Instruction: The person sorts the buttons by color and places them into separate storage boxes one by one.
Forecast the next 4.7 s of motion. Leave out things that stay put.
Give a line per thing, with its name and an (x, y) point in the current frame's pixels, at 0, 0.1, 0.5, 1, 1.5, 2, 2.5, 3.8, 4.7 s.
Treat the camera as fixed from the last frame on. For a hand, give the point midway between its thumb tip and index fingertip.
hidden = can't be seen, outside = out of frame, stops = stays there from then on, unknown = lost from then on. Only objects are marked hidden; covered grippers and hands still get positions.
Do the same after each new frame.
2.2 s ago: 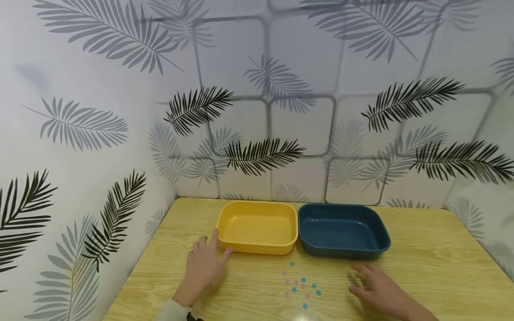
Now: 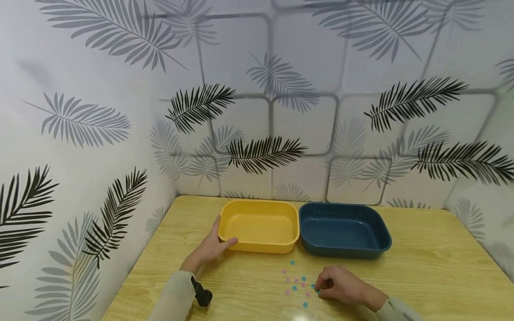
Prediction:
small blue button: (319, 292) (319, 291) (318, 291) (319, 291) (321, 291) (320, 283) (316, 258) (294, 233) (288, 229)
right hand: (313, 282) (313, 282) (313, 281) (315, 282) (318, 279) (316, 272) (311, 251) (290, 226) (286, 223)

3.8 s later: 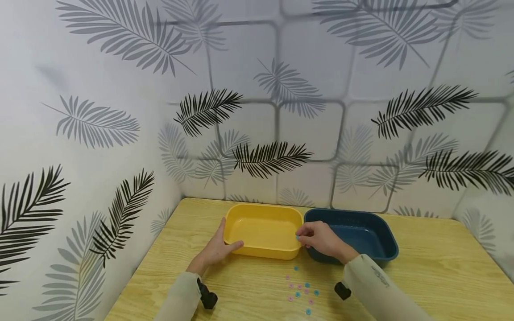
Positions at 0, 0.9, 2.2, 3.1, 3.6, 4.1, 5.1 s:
small blue button: (298, 238) (292, 234) (291, 230) (291, 242) stops
right hand: (295, 231) (291, 228) (289, 224) (291, 224) (298, 236) (308, 261) (311, 284)

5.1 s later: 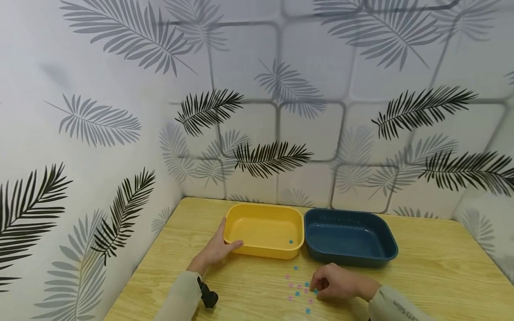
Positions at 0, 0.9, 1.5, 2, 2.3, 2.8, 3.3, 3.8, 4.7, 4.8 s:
small blue button: (316, 292) (314, 291) (313, 291) (315, 290) (316, 290) (316, 291) (317, 284) (314, 270) (304, 249) (302, 246)
right hand: (310, 283) (309, 282) (310, 280) (311, 279) (311, 279) (313, 279) (314, 272) (311, 260) (300, 242) (299, 240)

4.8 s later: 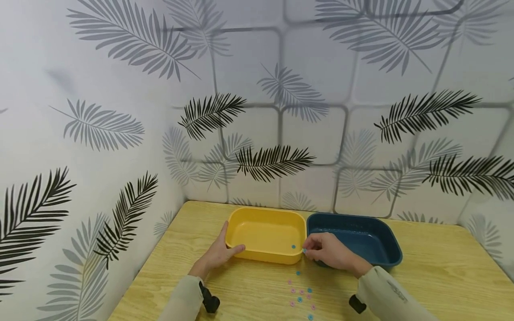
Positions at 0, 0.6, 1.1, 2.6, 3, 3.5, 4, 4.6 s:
small blue button: (304, 251) (296, 247) (294, 242) (294, 231) (295, 242) stops
right hand: (301, 244) (295, 240) (291, 235) (291, 224) (291, 224) (294, 230) (297, 249) (305, 282)

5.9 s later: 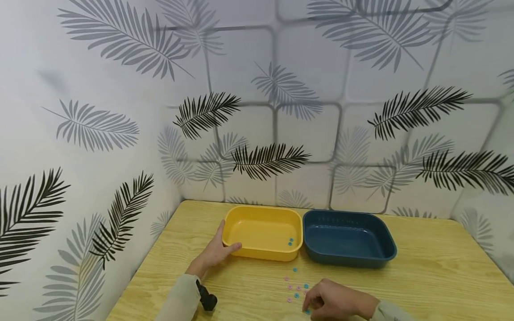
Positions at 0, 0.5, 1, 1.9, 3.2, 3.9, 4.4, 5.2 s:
small blue button: (308, 311) (309, 312) (309, 312) (310, 315) (312, 261) (299, 241) (291, 240) (287, 235)
right hand: (304, 302) (304, 300) (304, 299) (307, 301) (308, 253) (296, 235) (288, 234) (285, 230)

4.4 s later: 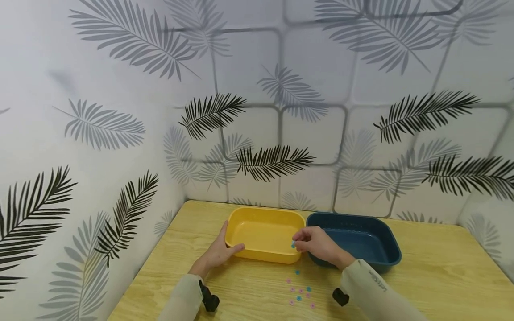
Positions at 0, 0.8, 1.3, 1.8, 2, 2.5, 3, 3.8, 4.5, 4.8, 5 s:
small blue button: (294, 243) (290, 238) (288, 235) (287, 234) (286, 234) (284, 249) stops
right hand: (292, 236) (288, 232) (287, 229) (285, 228) (285, 228) (286, 227) (295, 231) (306, 268) (306, 280) stops

